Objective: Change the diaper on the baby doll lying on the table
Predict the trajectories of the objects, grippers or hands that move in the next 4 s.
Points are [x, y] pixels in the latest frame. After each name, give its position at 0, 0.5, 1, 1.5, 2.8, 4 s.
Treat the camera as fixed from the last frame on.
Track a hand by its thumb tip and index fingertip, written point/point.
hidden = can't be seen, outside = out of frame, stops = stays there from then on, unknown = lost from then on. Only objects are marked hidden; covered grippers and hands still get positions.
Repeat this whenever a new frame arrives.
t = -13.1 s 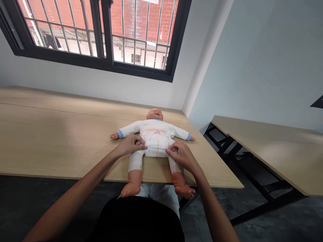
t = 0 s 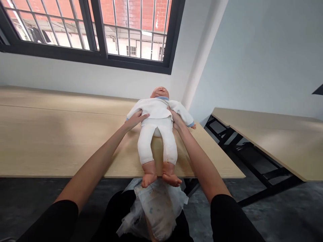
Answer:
baby doll in white outfit: [158, 117] [157, 121] [158, 123] [158, 125] stops
left hand: [150, 114]/[150, 113] [150, 121]/[148, 116] [150, 123]/[148, 122] [147, 128]/[145, 123] [145, 124]/[148, 125] [181, 231]/[179, 238]
right hand: [167, 107]/[163, 108] [166, 113]/[161, 116] unknown

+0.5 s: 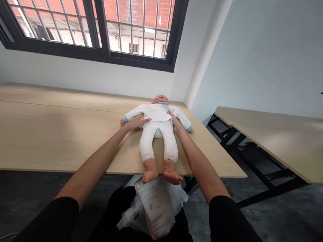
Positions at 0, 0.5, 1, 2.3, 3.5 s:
left hand: [151, 119]/[149, 115] [151, 121]/[149, 120] [148, 126]/[146, 121] [146, 122]/[149, 123] [180, 228]/[178, 235]

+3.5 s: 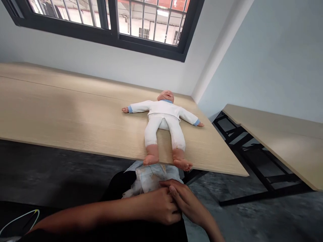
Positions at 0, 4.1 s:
left hand: [175, 212]/[173, 218] [169, 105]/[182, 115]

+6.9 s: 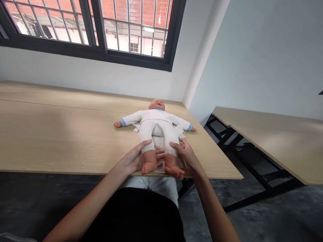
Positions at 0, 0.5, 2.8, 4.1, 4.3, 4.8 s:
white disposable diaper: [158, 145] [158, 145] [157, 128] stops
left hand: [153, 141]/[161, 148] [138, 146]/[138, 133] [150, 119]/[143, 121] [177, 137]/[175, 136] [176, 137]/[173, 136] [174, 136]/[177, 132]
right hand: [171, 142]/[172, 137] [181, 144]/[183, 139] [160, 114]/[163, 116] [178, 125]/[182, 130] [180, 123]/[183, 129] [179, 127]/[181, 124]

